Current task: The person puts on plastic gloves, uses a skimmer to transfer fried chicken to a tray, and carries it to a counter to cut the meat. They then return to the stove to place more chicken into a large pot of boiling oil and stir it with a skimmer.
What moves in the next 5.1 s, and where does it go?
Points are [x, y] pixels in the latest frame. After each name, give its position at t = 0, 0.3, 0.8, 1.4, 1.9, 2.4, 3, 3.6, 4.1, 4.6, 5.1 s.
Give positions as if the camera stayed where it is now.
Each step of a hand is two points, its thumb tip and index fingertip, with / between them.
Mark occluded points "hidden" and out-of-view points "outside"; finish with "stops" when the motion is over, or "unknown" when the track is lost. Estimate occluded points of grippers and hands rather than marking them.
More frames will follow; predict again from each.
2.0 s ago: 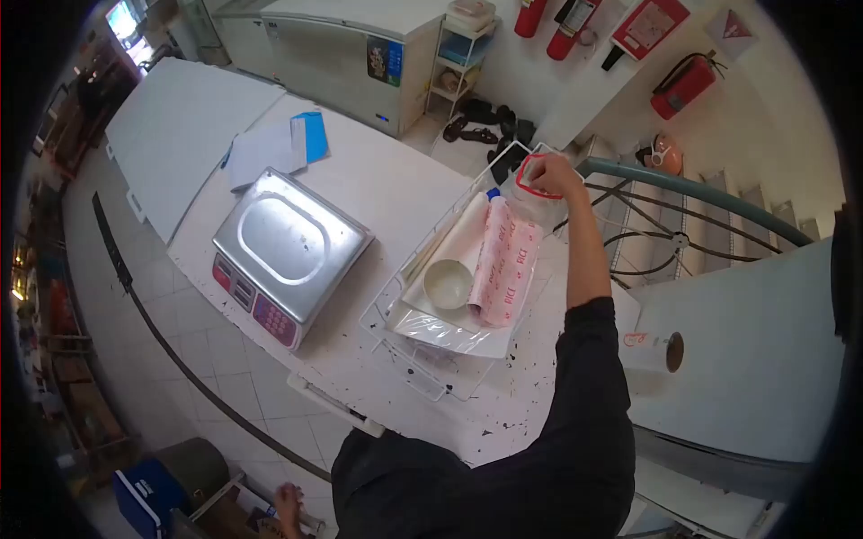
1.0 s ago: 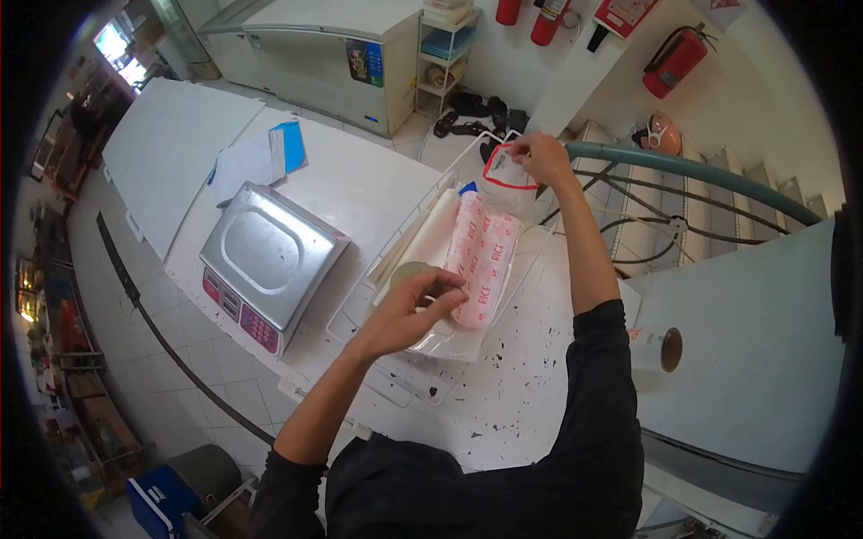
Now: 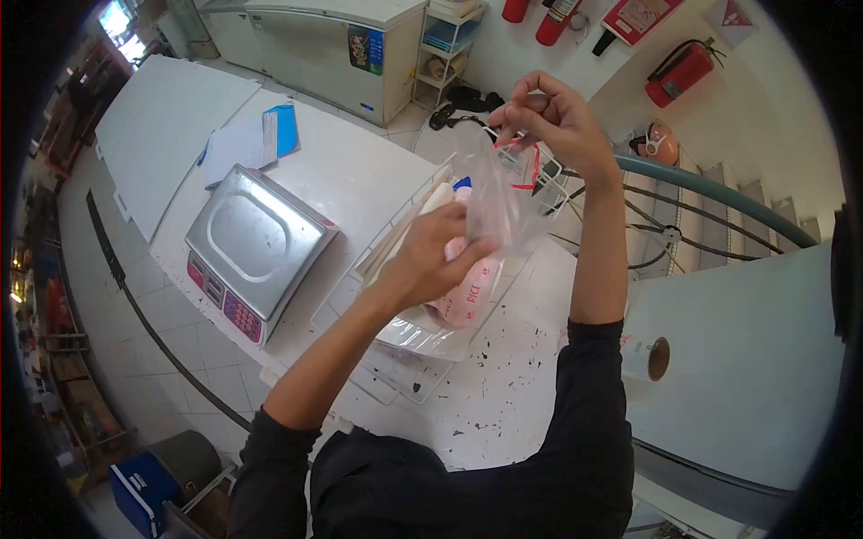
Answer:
clear plastic glove: [499, 202] [430, 297] [413, 308] [334, 328] [242, 524] outside hidden hidden hidden hidden hidden
clear plastic glove: hidden hidden [529, 163] [393, 258] [247, 488] outside outside outside outside outside hidden
left hand: [492, 252]/[485, 235] [424, 298]/[416, 281] [419, 308]/[411, 281] [336, 311]/[338, 287] [245, 525]/[244, 511] outside outside outside outside outside unknown
right hand: [513, 110]/[516, 106] [509, 177]/[506, 168] [543, 165]/[548, 159] [428, 220]/[404, 221] [247, 457]/[244, 430] outside outside outside outside outside unknown

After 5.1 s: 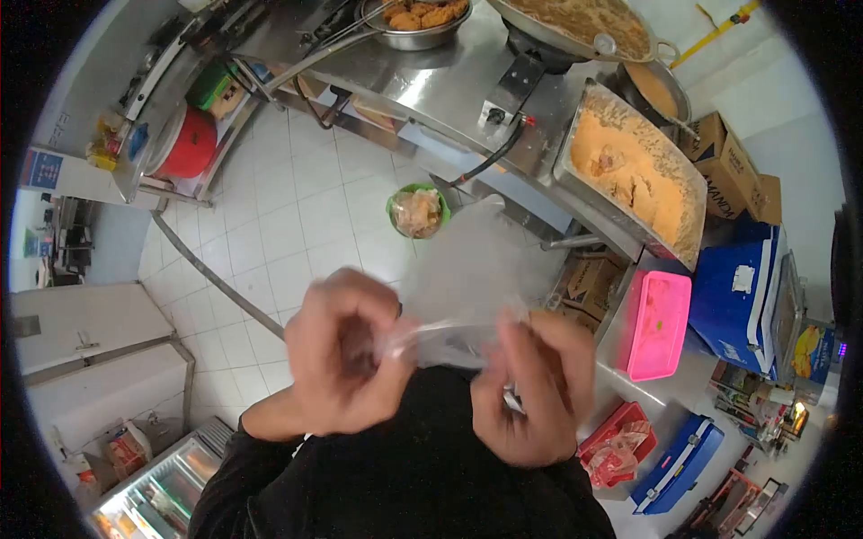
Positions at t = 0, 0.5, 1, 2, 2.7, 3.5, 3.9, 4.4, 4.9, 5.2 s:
clear plastic glove: hidden hidden hidden hidden hidden hidden [282, 144] [293, 62] [296, 69] [300, 69]
clear plastic glove: [465, 283] [419, 203] [407, 184] [469, 151] hidden hidden hidden hidden hidden hidden
left hand: [406, 325]/[384, 308] [454, 276]/[460, 257] [421, 282]/[423, 263] [474, 225]/[474, 216] [478, 214]/[481, 204] [410, 157]/[402, 152] [298, 127]/[309, 123] [298, 38]/[303, 45] [302, 41]/[304, 49] [304, 42]/[303, 47]
right hand: [502, 356]/[503, 313] [477, 285]/[470, 264] [457, 217]/[428, 194] [517, 158]/[487, 129] [540, 141]/[486, 102] [482, 83]/[435, 63] [457, 82]/[435, 74] [396, 352]/[386, 361] [373, 318]/[366, 325] [375, 316]/[368, 323]

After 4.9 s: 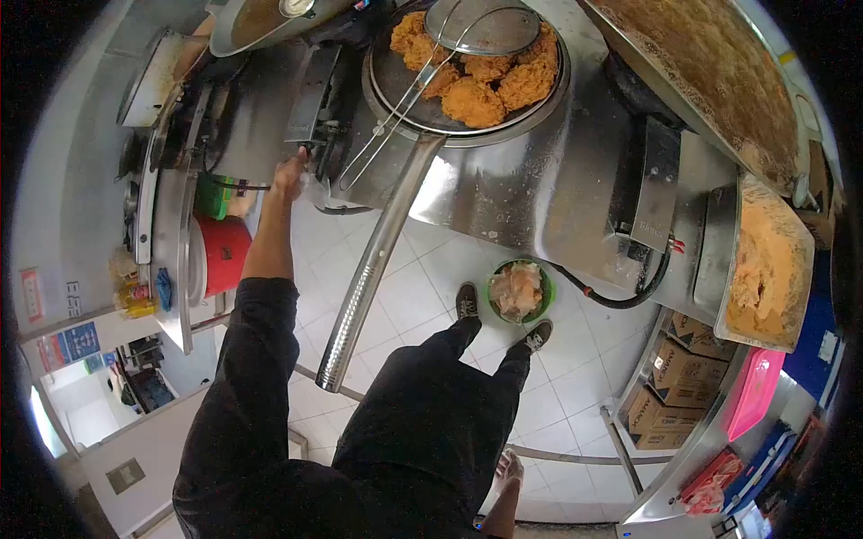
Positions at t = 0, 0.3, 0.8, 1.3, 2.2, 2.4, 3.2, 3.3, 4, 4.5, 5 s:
clear plastic glove: [314, 189] [320, 189] [320, 189] [336, 246] [381, 368] [472, 419] [581, 468] [593, 466] [605, 462] [636, 435] [618, 489]
left hand: [302, 145]/[311, 153] [305, 149]/[307, 153] [309, 149]/[302, 158] [311, 148]/[295, 153] [388, 333]/[381, 313] [483, 415]/[489, 401] [525, 462]/[548, 449] [531, 469]/[555, 451] [558, 465]/[579, 446] [579, 464]/[583, 450] [614, 488]/[597, 485]
right hand: [512, 451]/[503, 452] [515, 452]/[507, 453] [512, 454]/[504, 454] [510, 457]/[504, 456] [571, 410]/[561, 414] [549, 389]/[536, 363] [631, 450]/[635, 444] [646, 440]/[653, 433] [679, 437]/[687, 427] [695, 396]/[698, 381] [634, 492]/[643, 484]

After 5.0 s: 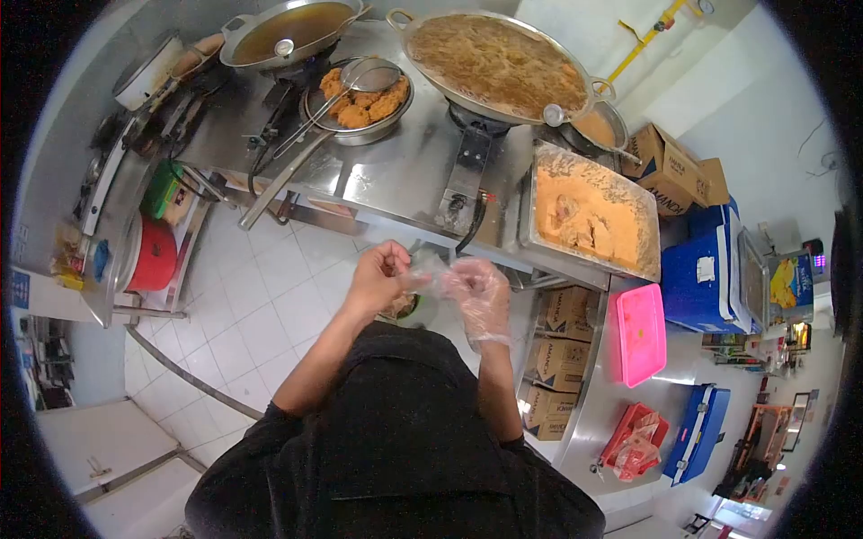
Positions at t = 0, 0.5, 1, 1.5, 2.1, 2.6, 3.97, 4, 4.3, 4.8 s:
clear plastic glove: [429, 274] [457, 289] [456, 224] [427, 250] [418, 229] [423, 226] [388, 233] [388, 234] hidden hidden
left hand: [426, 275]/[408, 267] [433, 315]/[385, 315] [397, 261]/[373, 239] [414, 266]/[418, 250] [399, 251]/[408, 247] [417, 251]/[413, 250] [382, 213]/[400, 219] [381, 216]/[398, 221] [360, 222]/[393, 212] [356, 212]/[366, 210]
right hand: [447, 278]/[451, 271] [504, 316]/[502, 302] [434, 283]/[435, 254] [430, 276]/[440, 252] [419, 261]/[418, 250] [418, 275]/[423, 248] [395, 248]/[396, 248] [395, 248]/[396, 248] [380, 268]/[378, 258] [370, 263]/[369, 260]

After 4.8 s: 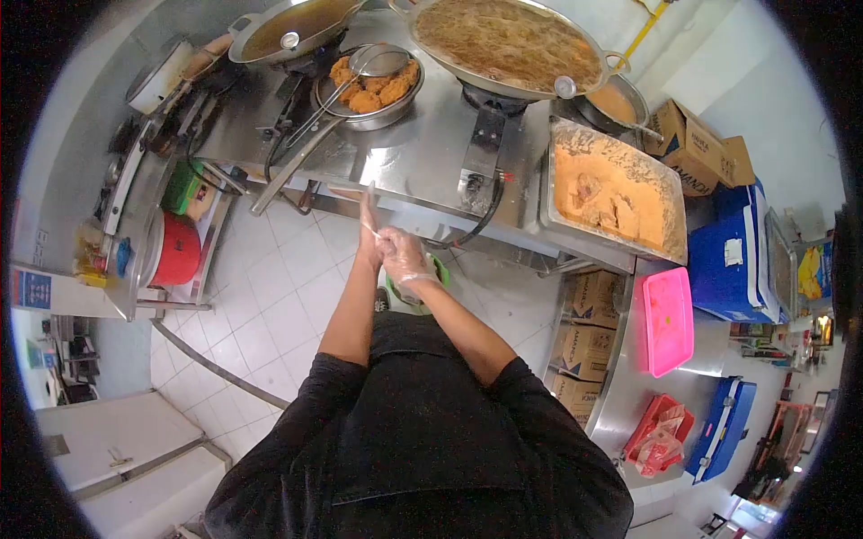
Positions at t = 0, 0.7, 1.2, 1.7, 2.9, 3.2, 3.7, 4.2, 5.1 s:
left hand: [365, 193]/[378, 191] [323, 258]/[349, 252] [353, 207]/[358, 211] [462, 364]/[493, 311] [503, 253]/[498, 224] [390, 151]/[426, 143] [432, 159]/[423, 133] [527, 198]/[523, 155] [363, 328]/[362, 332]
right hand: [380, 243]/[379, 241] [377, 262]/[382, 262] [369, 284]/[379, 287] [418, 305]/[410, 295] [416, 377]/[401, 355] [404, 264]/[405, 229] [461, 283]/[475, 268] [472, 279]/[485, 270] [772, 293]/[771, 299]

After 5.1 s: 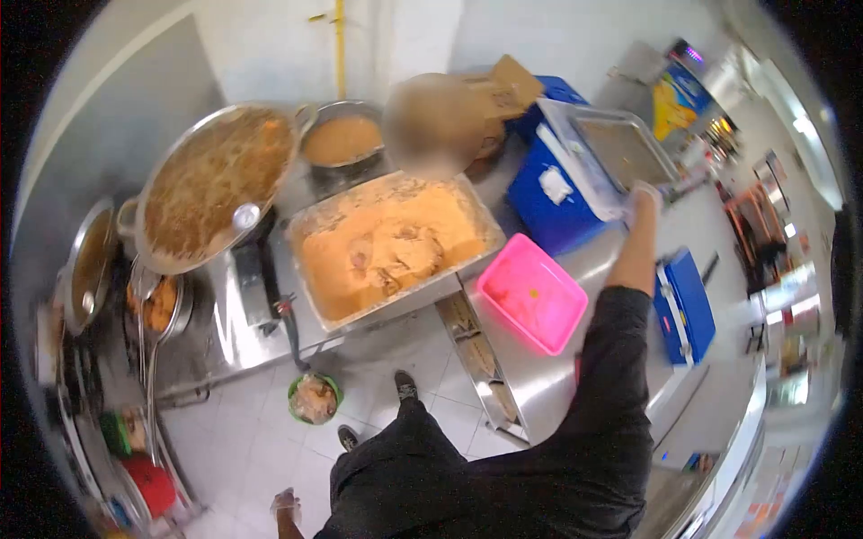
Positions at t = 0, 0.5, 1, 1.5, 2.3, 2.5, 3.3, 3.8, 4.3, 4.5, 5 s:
rectangular metal tray: [623, 151] [608, 127] [165, 494] [110, 461] [103, 383] stops
large long-handled strainer: [155, 305] [155, 305] [155, 305] [155, 305] [155, 305] [155, 305] [131, 302] [102, 402] [92, 392] [93, 379] [94, 379]
small wire mesh skimmer: [146, 279] [146, 279] [146, 279] [146, 279] [146, 279] [146, 279] [120, 283] [74, 373] [79, 375] [81, 355] [87, 381]
batch of fried chicken pieces: [158, 303] [158, 303] [158, 303] [158, 303] [158, 303] [158, 303] [136, 302] [103, 399] [92, 388] [93, 374] [93, 373]
left hand: [286, 481]/[290, 483] [343, 536]/[345, 533] outside outside [158, 494]/[159, 491] [119, 432]/[125, 423] [125, 374]/[122, 372] [95, 446]/[94, 440] [92, 421]/[99, 425] [89, 400]/[96, 404] [91, 416]/[99, 422]
right hand: [631, 189]/[635, 192] [657, 196]/[655, 195] [221, 517]/[216, 508] [127, 472]/[128, 469] [162, 432]/[168, 433] [208, 414]/[208, 419] [134, 384]/[136, 383] [114, 469]/[117, 472] [104, 450]/[105, 450] [104, 433]/[104, 435] [103, 431]/[104, 436]

